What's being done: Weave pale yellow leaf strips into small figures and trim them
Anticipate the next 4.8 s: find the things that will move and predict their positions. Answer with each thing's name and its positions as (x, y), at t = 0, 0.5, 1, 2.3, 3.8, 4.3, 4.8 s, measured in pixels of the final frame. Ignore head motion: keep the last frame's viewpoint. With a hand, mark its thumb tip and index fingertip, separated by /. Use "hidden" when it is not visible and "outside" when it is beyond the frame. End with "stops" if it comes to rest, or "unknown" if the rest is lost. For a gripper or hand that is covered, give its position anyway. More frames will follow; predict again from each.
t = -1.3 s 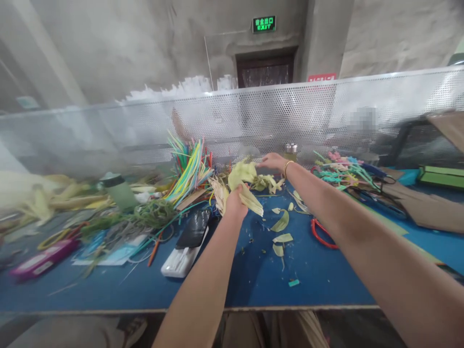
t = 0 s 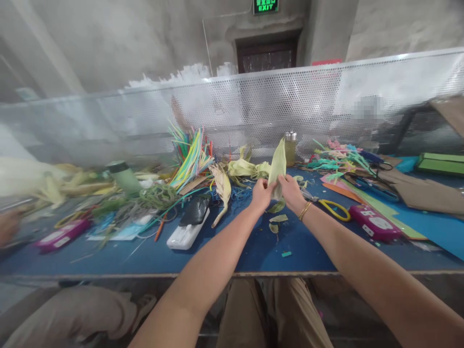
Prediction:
broad pale green corn husk leaf: (278, 166) (277, 178) (283, 169) (217, 175) (229, 172) (221, 172) (230, 173)
red-handled scissors: hidden hidden hidden (331, 199) (271, 193) (268, 192) (272, 191)
left hand: (274, 183)/(270, 186) (265, 176)/(263, 183) (278, 188)/(273, 190) (244, 167)/(241, 174) (252, 168)/(248, 170) (245, 165)/(243, 167) (256, 168)/(252, 170)
right hand: (278, 175)/(279, 182) (282, 170)/(283, 180) (274, 179)/(276, 177) (319, 201)/(318, 193) (258, 189)/(261, 189) (257, 190)/(260, 190) (260, 185)/(262, 186)

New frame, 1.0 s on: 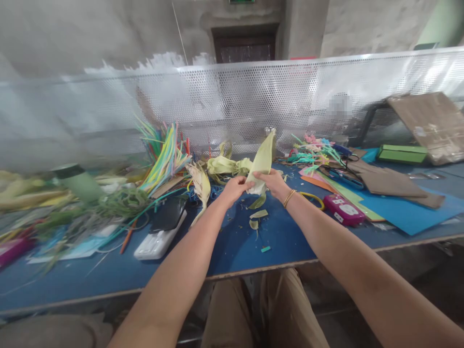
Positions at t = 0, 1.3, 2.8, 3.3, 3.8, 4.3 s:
broad pale green corn husk leaf: (261, 164) (190, 174) (204, 171) (194, 171) (205, 171) (206, 169)
red-handled scissors: hidden (306, 193) (248, 190) (244, 189) (248, 188) (252, 183)
left hand: (257, 185)/(252, 187) (220, 165)/(218, 172) (229, 165)/(225, 168) (221, 162)/(219, 165) (233, 165)/(229, 167) (234, 165)/(231, 168)
right hand: (252, 176)/(254, 174) (295, 195)/(294, 187) (235, 186)/(240, 186) (234, 188)/(238, 188) (237, 183)/(240, 183) (243, 176)/(247, 179)

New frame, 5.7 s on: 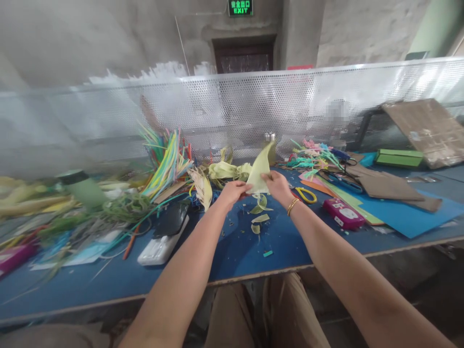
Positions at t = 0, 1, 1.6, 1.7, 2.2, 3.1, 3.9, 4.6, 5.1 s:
broad pale green corn husk leaf: (260, 171) (253, 190) (253, 208) (252, 208) (254, 207) (256, 212) (255, 209) (256, 210) (256, 206)
left hand: (256, 187)/(251, 188) (248, 178)/(244, 190) (242, 176)/(238, 187) (237, 174)/(235, 185) (239, 173)/(239, 180) (233, 174)/(232, 181) (244, 176)/(241, 182) (231, 177)/(232, 184) (223, 171)/(228, 181)
right hand: (262, 176)/(266, 183) (253, 178)/(256, 185) (245, 189)/(256, 195) (244, 191)/(254, 197) (247, 190)/(257, 196) (243, 195)/(251, 201) (245, 190)/(254, 197) (244, 194)/(250, 199) (247, 190)/(254, 197)

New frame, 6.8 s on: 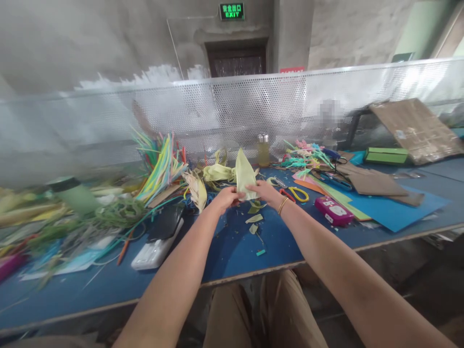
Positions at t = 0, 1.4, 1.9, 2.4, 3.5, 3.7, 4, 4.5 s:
broad pale green corn husk leaf: (244, 175) (237, 175) (243, 179) (262, 173) (289, 146) (272, 156) (212, 228) (209, 226)
dried tan corn husk bundle: (196, 190) (196, 190) (196, 190) (196, 190) (193, 148) (196, 149) (214, 152) hidden
left hand: (249, 195)/(243, 194) (240, 189)/(238, 188) (244, 192)/(242, 190) (240, 188)/(238, 190) (205, 144)/(199, 139) (209, 153)/(201, 143) (217, 168)/(214, 150) (237, 182)/(248, 162)

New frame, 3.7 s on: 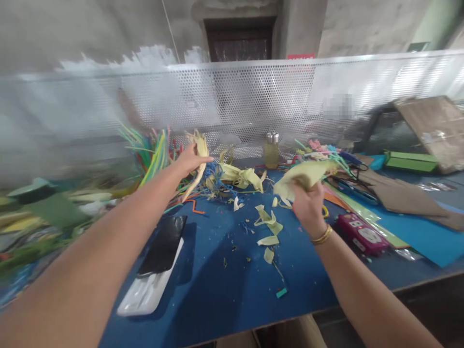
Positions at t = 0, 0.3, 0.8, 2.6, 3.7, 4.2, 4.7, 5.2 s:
broad pale green corn husk leaf: (304, 176) (225, 280) (221, 275) (217, 256) (257, 237) stops
dried tan corn husk bundle: (199, 158) (220, 161) hidden (246, 184) stops
thin pale husk strip: hidden hidden hidden hidden (239, 203) (236, 205) (252, 208) (259, 209)
left hand: (216, 161)/(204, 147) (224, 178)/(220, 155) (248, 196)/(261, 171) (194, 182)/(193, 184) (248, 213)/(238, 203) (239, 203)/(230, 197) (254, 208)/(249, 212) (265, 228)/(258, 229)
right hand: (293, 183)/(291, 178) (233, 275)/(235, 272) (235, 263)/(237, 261) (243, 245)/(237, 245) (245, 209)/(250, 209) (260, 194)/(259, 191) (256, 201)/(255, 206) (259, 197)/(260, 203)

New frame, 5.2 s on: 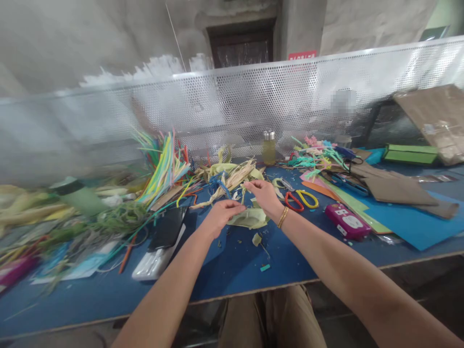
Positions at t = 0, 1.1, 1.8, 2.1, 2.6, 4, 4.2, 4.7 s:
thin pale husk strip: (244, 194) (237, 198) (234, 204) (235, 202) (234, 202) (240, 202) (246, 201) (234, 207)
left hand: (248, 209)/(244, 211) (241, 207)/(238, 210) (237, 206)/(233, 210) (233, 206)/(231, 209) (238, 205)/(232, 200) (246, 211)/(240, 212) (247, 230)/(246, 229) (234, 202)/(234, 199)
right hand: (244, 184)/(247, 190) (237, 192)/(239, 196) (233, 203)/(236, 203) (237, 198)/(242, 200) (233, 202)/(236, 203) (238, 195)/(242, 199) (243, 188)/(247, 192) (232, 204)/(237, 205)

